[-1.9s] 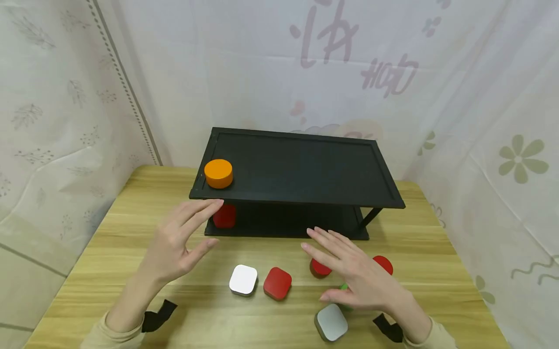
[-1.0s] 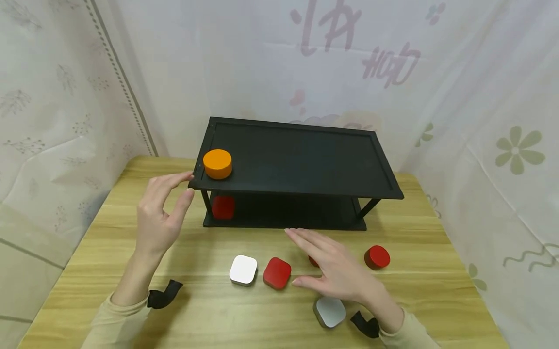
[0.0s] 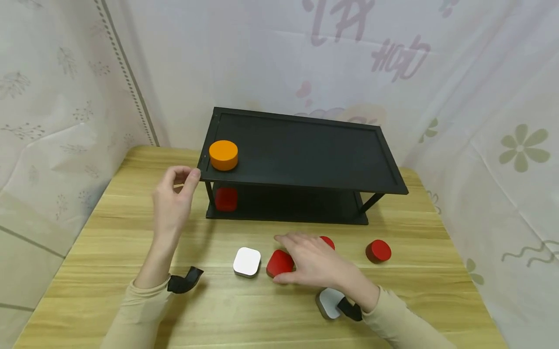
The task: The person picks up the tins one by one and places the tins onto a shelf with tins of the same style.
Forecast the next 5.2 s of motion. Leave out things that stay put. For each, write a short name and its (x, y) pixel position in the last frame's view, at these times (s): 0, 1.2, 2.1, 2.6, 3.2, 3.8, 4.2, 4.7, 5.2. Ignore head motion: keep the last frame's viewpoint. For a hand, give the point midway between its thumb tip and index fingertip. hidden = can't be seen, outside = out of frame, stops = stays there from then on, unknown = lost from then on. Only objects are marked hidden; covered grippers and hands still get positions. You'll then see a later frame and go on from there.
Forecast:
red square tin: (279, 265) (279, 264) (277, 232) (267, 215) (260, 203) stops
right hand: (267, 260) (272, 267) (269, 234) (258, 216) (253, 204) (256, 200) (256, 199) stops

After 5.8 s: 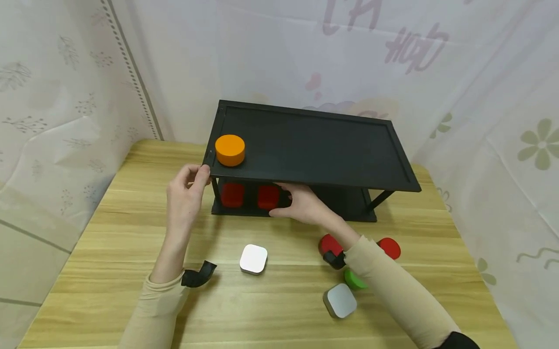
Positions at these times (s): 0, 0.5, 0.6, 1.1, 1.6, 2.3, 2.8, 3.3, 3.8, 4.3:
silver square tin: (253, 259) (253, 259) (253, 259) (253, 259) (253, 259) (254, 255) (274, 236) (293, 216) (306, 200) (306, 197)
right hand: (264, 197) (254, 218) (252, 223) (243, 246) (242, 258) (245, 255) (265, 237) (285, 217) (299, 199) (299, 197)

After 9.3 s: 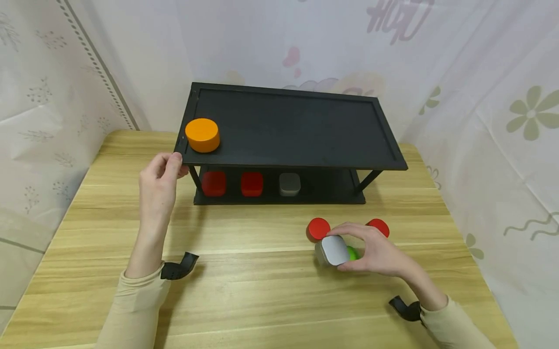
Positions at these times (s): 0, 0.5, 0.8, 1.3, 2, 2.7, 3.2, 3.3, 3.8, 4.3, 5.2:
silver square tin: (333, 251) (337, 220) (336, 205) (335, 189) (334, 184) stops
right hand: (327, 254) (333, 223) (332, 206) (330, 191) (328, 184) (327, 185) (327, 184) (327, 184) (331, 181) (325, 188) (321, 227)

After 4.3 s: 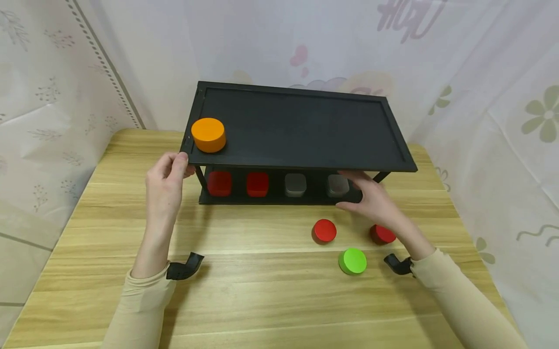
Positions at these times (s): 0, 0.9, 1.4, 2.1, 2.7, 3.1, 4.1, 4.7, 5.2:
green round tin: (352, 262) (352, 262) (352, 262) (353, 261) (354, 246) (346, 225) (298, 178) (271, 146) (256, 137)
right hand: (331, 189) (327, 228) (336, 253) (345, 266) (345, 250) (336, 228) (287, 181) (259, 146) (243, 137)

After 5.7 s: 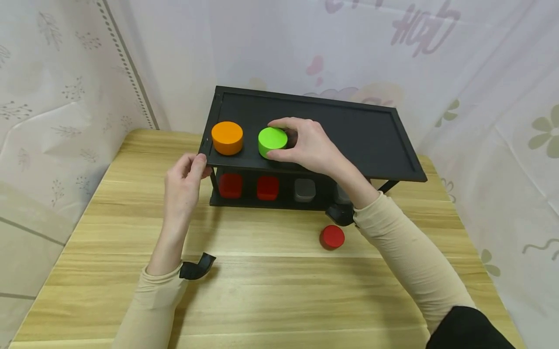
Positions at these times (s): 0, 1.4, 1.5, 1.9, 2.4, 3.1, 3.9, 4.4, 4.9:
red round tin: (332, 238) (332, 238) (332, 238) (332, 238) (332, 238) (332, 238) (334, 237) (337, 232) (343, 222)
right hand: (260, 142) (294, 147) (301, 152) (322, 181) (331, 207) (328, 231) (325, 238) (330, 234) (334, 225)

